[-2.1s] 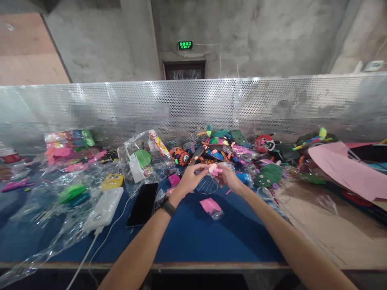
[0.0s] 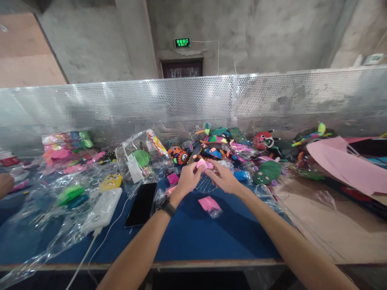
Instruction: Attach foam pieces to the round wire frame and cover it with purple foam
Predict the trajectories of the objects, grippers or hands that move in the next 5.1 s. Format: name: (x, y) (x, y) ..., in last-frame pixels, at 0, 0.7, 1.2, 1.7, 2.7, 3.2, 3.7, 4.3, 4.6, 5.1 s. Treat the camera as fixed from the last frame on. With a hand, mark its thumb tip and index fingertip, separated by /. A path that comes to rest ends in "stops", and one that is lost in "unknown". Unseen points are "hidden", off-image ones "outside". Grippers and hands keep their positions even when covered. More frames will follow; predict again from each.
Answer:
pinkish-purple foam clay lump: (204, 164) (207, 168) (209, 167) (208, 169) (209, 171) (203, 170) (208, 169) (204, 172) (209, 169) (208, 170)
left hand: (204, 165)/(204, 171) (211, 173)/(208, 168) (205, 166)/(208, 168) (211, 171)/(210, 173) (208, 168)/(210, 169) (204, 166)/(204, 171) (206, 170)/(204, 166) (208, 170)/(200, 179) (208, 168)/(208, 176) (208, 168)/(208, 170)
right hand: (208, 171)/(205, 163) (212, 166)/(213, 170) (212, 165)/(210, 163) (210, 166)/(212, 173) (212, 172)/(207, 164) (207, 170)/(209, 177) (211, 173)/(206, 166) (206, 177)/(204, 175) (213, 166)/(212, 170) (206, 182)/(206, 162)

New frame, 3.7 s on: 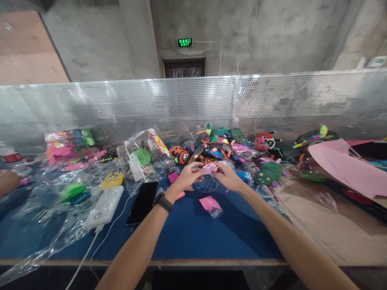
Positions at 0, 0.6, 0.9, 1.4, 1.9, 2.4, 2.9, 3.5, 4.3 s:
left hand: (208, 170)/(205, 165) (209, 170)/(201, 179) (209, 167)/(209, 176) (209, 168)/(210, 169) (211, 169)/(213, 172) (209, 167)/(210, 168) (208, 169)/(211, 172) (206, 167)/(207, 168) (210, 171)/(210, 167)
right hand: (213, 172)/(207, 166) (207, 177)/(205, 175) (214, 166)/(213, 169) (207, 182)/(208, 161) (207, 177)/(205, 164) (213, 167)/(210, 169) (207, 177)/(205, 167) (207, 176)/(207, 165) (212, 179)/(206, 163)

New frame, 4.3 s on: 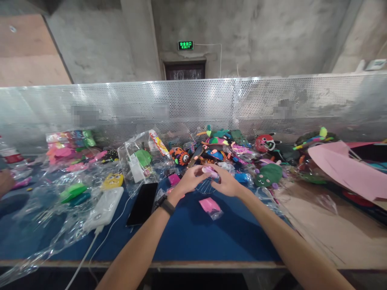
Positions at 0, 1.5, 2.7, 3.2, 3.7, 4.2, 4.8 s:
right hand: (212, 180)/(206, 165) (210, 174)/(207, 168) (216, 170)/(213, 171) (210, 175)/(211, 180) (209, 173)/(208, 173) (214, 178)/(208, 168) (214, 169)/(209, 169)

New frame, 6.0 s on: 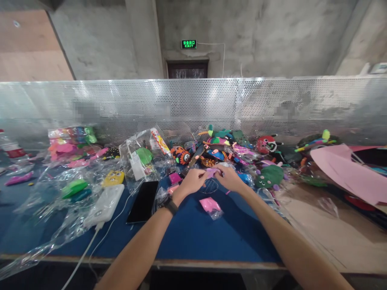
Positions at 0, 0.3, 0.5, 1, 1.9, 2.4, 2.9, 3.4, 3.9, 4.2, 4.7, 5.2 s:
pinkish-purple foam clay lump: (210, 172) (213, 172) (211, 174) (211, 173) (211, 173) (210, 171) (211, 171) (210, 173) (210, 173) (211, 170) (213, 174) (217, 166)
left hand: (211, 172)/(207, 182) (211, 172)/(211, 177) (212, 174)/(212, 171) (209, 172)/(210, 176) (214, 176)/(214, 170) (209, 173)/(213, 174) (208, 167)/(214, 171) (212, 171)/(215, 177) (210, 175)/(214, 174) (205, 166)/(210, 167) (213, 171)/(215, 180) (212, 171)/(213, 174)
right hand: (216, 172)/(211, 170) (217, 173)/(211, 167) (213, 181)/(207, 166) (213, 174)/(210, 176) (215, 175)/(212, 175) (213, 169)/(213, 173) (210, 180)/(210, 162) (212, 176)/(207, 176) (211, 174)/(208, 173) (217, 167)/(214, 171) (210, 178)/(213, 174) (215, 174)/(213, 167)

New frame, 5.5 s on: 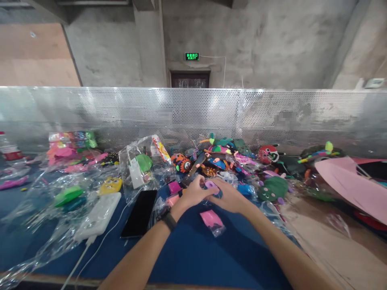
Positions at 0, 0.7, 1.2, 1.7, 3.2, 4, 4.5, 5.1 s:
left hand: (216, 189)/(208, 183) (209, 183)/(210, 187) (219, 189)/(215, 190) (208, 179)/(208, 179) (211, 182)/(211, 188) (210, 184)/(207, 190) (214, 186)/(215, 186) (209, 183)/(215, 183)
right hand: (208, 197)/(204, 184) (213, 192)/(207, 176) (215, 194)/(211, 179) (215, 180)/(215, 184) (216, 180)/(213, 179) (212, 194)/(209, 176) (213, 188)/(206, 181) (217, 179)/(213, 177)

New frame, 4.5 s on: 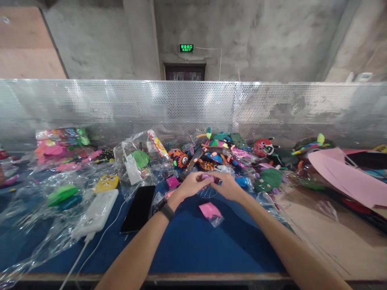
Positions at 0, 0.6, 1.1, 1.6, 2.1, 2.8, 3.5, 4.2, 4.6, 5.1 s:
pinkish-purple foam clay lump: (207, 177) (209, 174) (205, 175) (207, 175) (210, 174) (205, 177) (212, 172) (208, 176) (207, 177) (209, 168)
left hand: (212, 179)/(213, 179) (207, 176)/(213, 176) (211, 180)/(204, 173) (209, 175)/(206, 186) (209, 172)/(208, 178) (211, 177)/(201, 184) (212, 175)/(208, 183) (209, 176)/(205, 173) (211, 176)/(207, 184) (205, 168)/(206, 168)
right hand: (211, 181)/(203, 174) (214, 173)/(210, 170) (209, 187)/(205, 171) (207, 181)/(208, 178) (216, 175)/(211, 165) (205, 186)/(203, 174) (216, 178)/(210, 167) (209, 182)/(205, 172) (207, 182)/(205, 171) (219, 162)/(216, 170)

